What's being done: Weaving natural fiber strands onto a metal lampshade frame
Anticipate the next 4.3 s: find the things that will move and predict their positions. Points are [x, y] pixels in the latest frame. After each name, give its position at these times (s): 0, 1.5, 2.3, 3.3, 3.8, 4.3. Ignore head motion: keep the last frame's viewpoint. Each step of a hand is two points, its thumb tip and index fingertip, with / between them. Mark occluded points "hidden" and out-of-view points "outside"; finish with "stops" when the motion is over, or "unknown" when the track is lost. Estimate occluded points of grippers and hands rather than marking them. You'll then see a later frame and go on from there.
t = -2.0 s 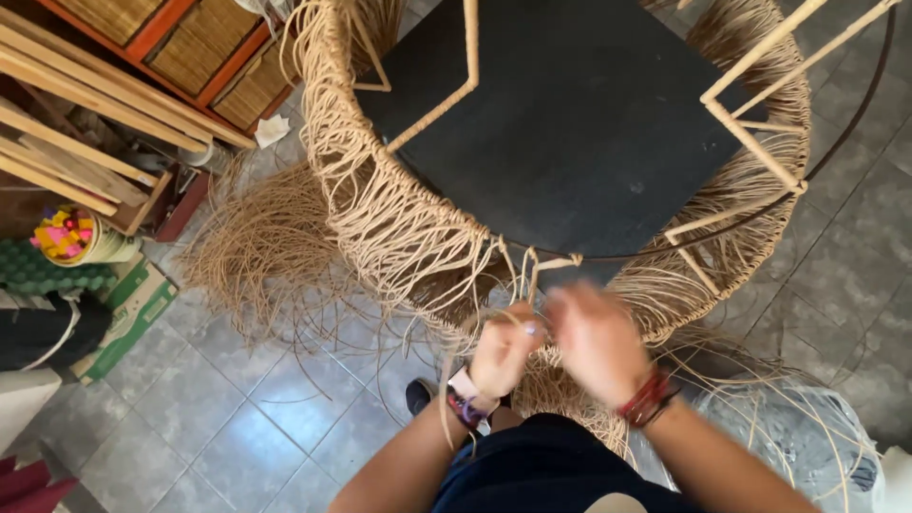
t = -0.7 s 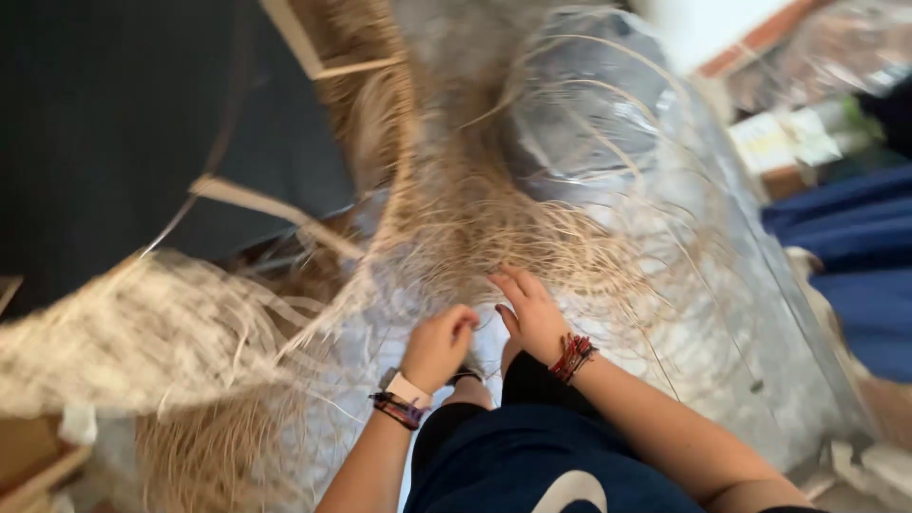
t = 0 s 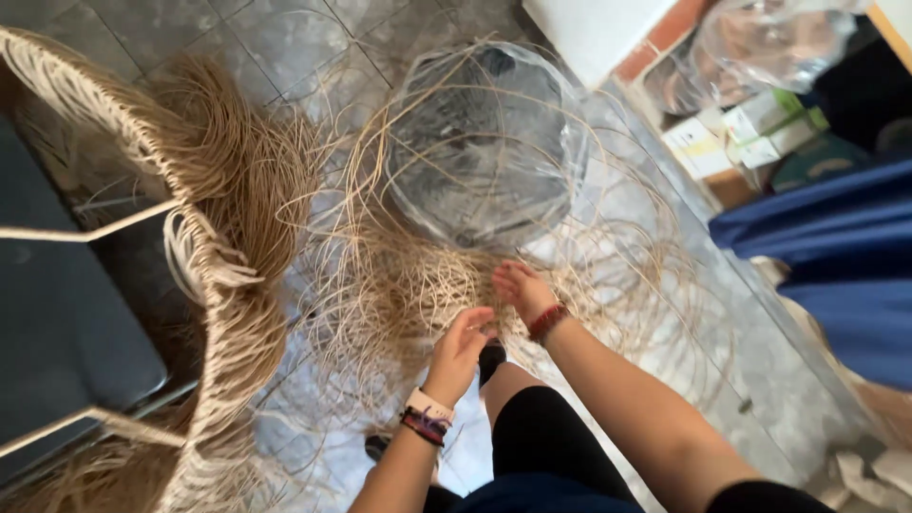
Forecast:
long tan fiber strand: hidden [630, 429] [493, 342] [536, 301] [562, 307] [556, 304]
left hand: [481, 334]/[490, 310] [527, 329]/[549, 304] [539, 357]/[562, 329] [505, 327]/[522, 307] [509, 312]/[535, 279] [523, 312]/[534, 308]
right hand: [506, 267]/[502, 261] [643, 419]/[635, 430] [639, 398]/[614, 423] [585, 292]/[581, 307] [613, 317]/[607, 330] [635, 312]/[616, 322]

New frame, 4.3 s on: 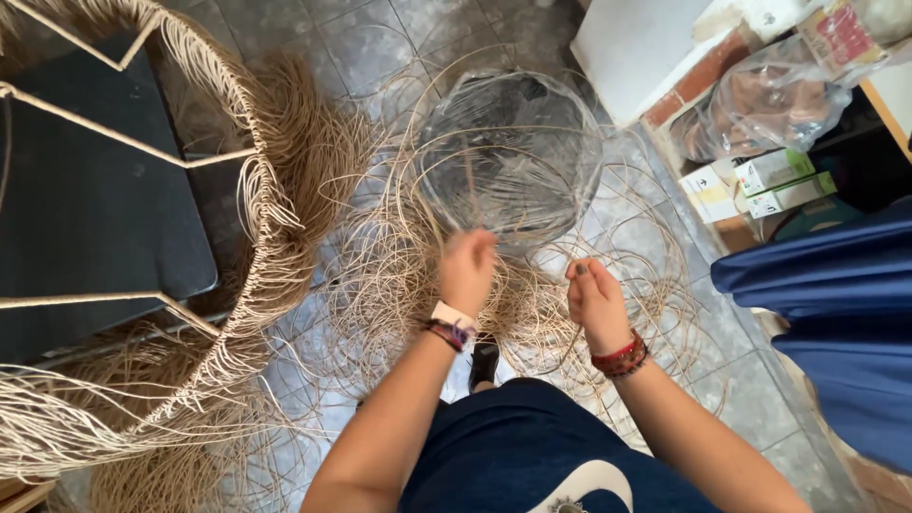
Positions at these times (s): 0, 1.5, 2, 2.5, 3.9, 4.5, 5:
long tan fiber strand: [520, 251] [547, 294] [543, 301] [544, 305] [521, 271] [514, 288] [532, 300]
left hand: [492, 250]/[502, 249] [519, 306]/[532, 304] [517, 309]/[538, 296] [517, 315]/[535, 309] [519, 283]/[533, 302] [494, 261]/[516, 238] [516, 262]/[547, 268]
right hand: [581, 270]/[565, 276] [582, 299]/[567, 319] [569, 305]/[552, 315] [566, 301]/[544, 313] [530, 287]/[511, 276] [525, 304]/[516, 317] [549, 312]/[550, 345]

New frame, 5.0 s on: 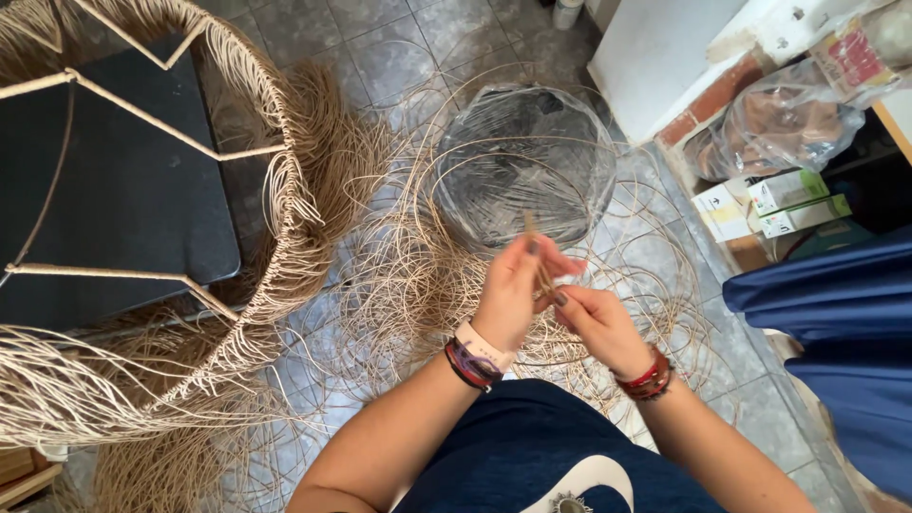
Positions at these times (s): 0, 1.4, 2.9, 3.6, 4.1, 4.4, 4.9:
long tan fiber strand: [543, 278] [357, 367] [66, 450] [50, 372] [32, 358] outside outside
left hand: [529, 238]/[559, 245] [361, 405]/[332, 372] [70, 483]/[48, 451] [25, 423]/[37, 409] outside/[6, 406] outside [24, 337]/outside
right hand: [559, 292]/[559, 325] [378, 363]/[384, 363] [91, 446]/[102, 443] [76, 327]/[86, 340] [71, 313]/[72, 315] [16, 270]/[3, 295] outside

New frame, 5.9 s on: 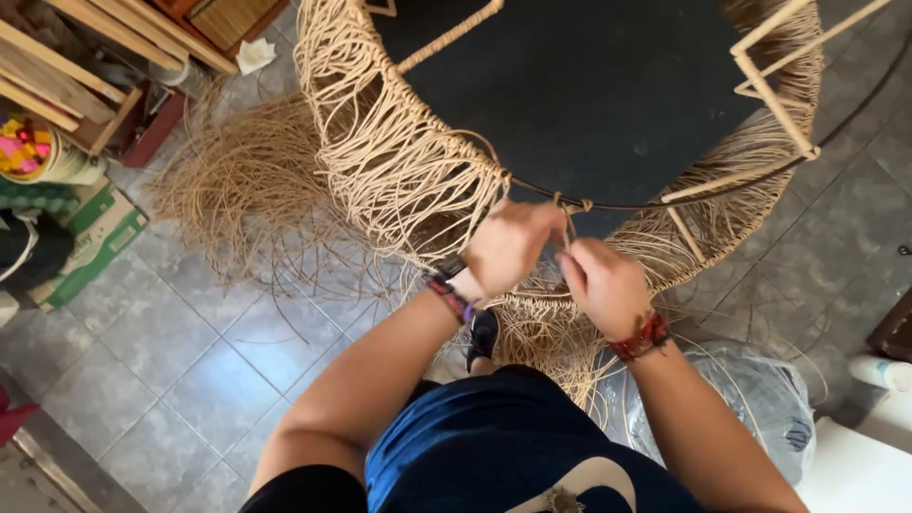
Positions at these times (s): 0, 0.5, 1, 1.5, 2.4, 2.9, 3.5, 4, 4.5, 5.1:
long tan fiber strand: [564, 231] [559, 239] [542, 247] [539, 258] [531, 256] [531, 255] [532, 260] [530, 264] [530, 245] [517, 248]
left hand: [551, 231]/[561, 231] [561, 275]/[558, 256] [548, 284]/[546, 295] [547, 299]/[552, 299] [548, 321]/[542, 334] [542, 303]/[552, 304] [544, 293]/[548, 316] [534, 323]/[542, 334] [517, 316]/[534, 318] [510, 273]/[505, 243]
right hand: [560, 261]/[566, 260] [577, 252]/[568, 254] [552, 255]/[549, 251] [558, 244]/[553, 241] [548, 243]/[542, 246] [547, 243]/[540, 240] [544, 249]/[540, 242] [541, 249]/[537, 241] [542, 248]/[537, 242] [519, 245]/[512, 242]

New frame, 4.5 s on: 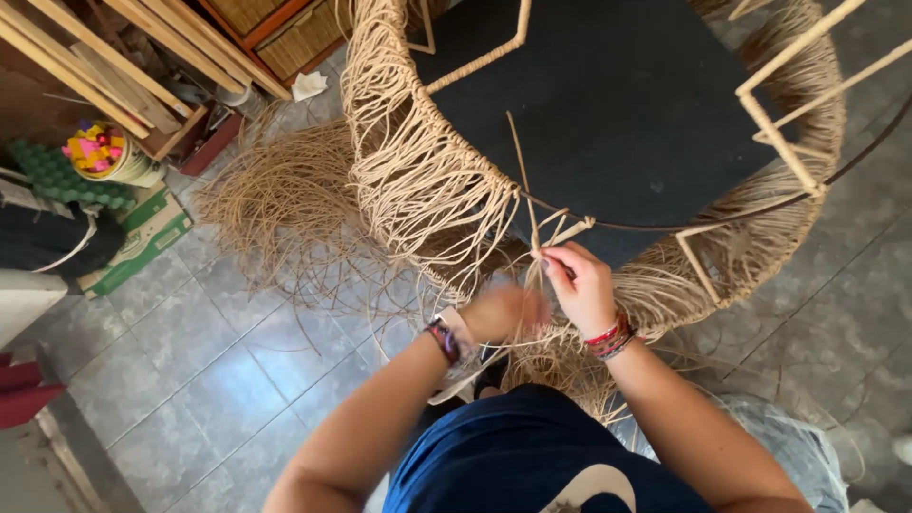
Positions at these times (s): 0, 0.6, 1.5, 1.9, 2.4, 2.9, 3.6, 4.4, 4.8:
long tan fiber strand: [536, 256] [524, 259] [535, 204] [531, 197] [502, 251] [484, 249] hidden hidden hidden
left hand: [519, 325]/[535, 328] [516, 284]/[514, 254] [550, 133]/[544, 146] [545, 113]/[535, 126] [494, 275]/[503, 292] [394, 316]/[420, 304] outside outside outside
right hand: [547, 259]/[542, 253] [525, 255]/[519, 252] [533, 263]/[522, 259] [529, 273]/[518, 269] [530, 259]/[544, 254] [522, 208]/[528, 186] outside outside outside

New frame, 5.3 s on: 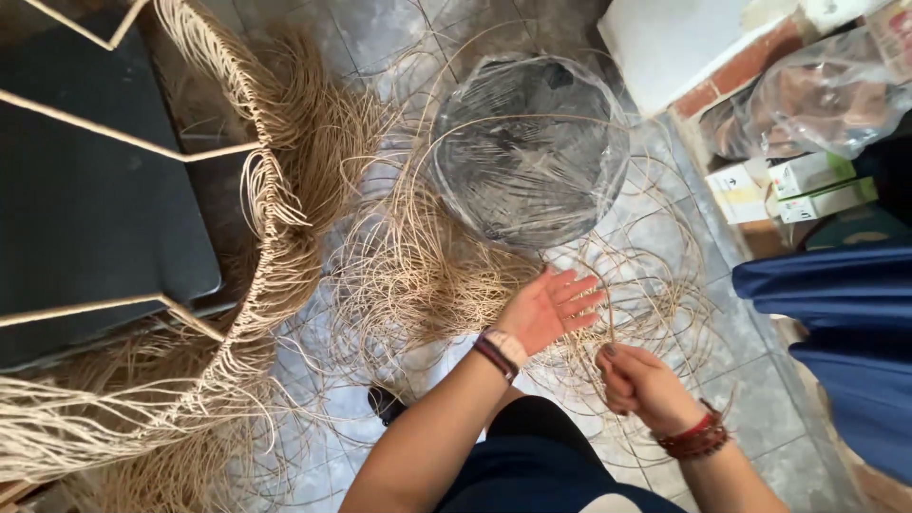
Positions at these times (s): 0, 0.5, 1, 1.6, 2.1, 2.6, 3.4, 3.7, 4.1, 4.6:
long tan fiber strand: [607, 321] [540, 341] [489, 405] [525, 439] [591, 419] [556, 438] [571, 465] [573, 427] [585, 471] [569, 452]
left hand: [552, 265]/[579, 275] [532, 312]/[546, 325] [479, 492]/[487, 490] [554, 456]/[552, 478] [540, 367]/[556, 377] outside outside outside [543, 418]/[562, 408] outside
right hand: [604, 347]/[606, 371] [575, 362]/[545, 370] [494, 355]/[492, 368] [547, 428]/[531, 447] [605, 428]/[601, 436] [523, 368]/[528, 376] [539, 371]/[532, 385] [561, 358]/[560, 362] [609, 480]/[597, 496] [581, 330]/[566, 331]

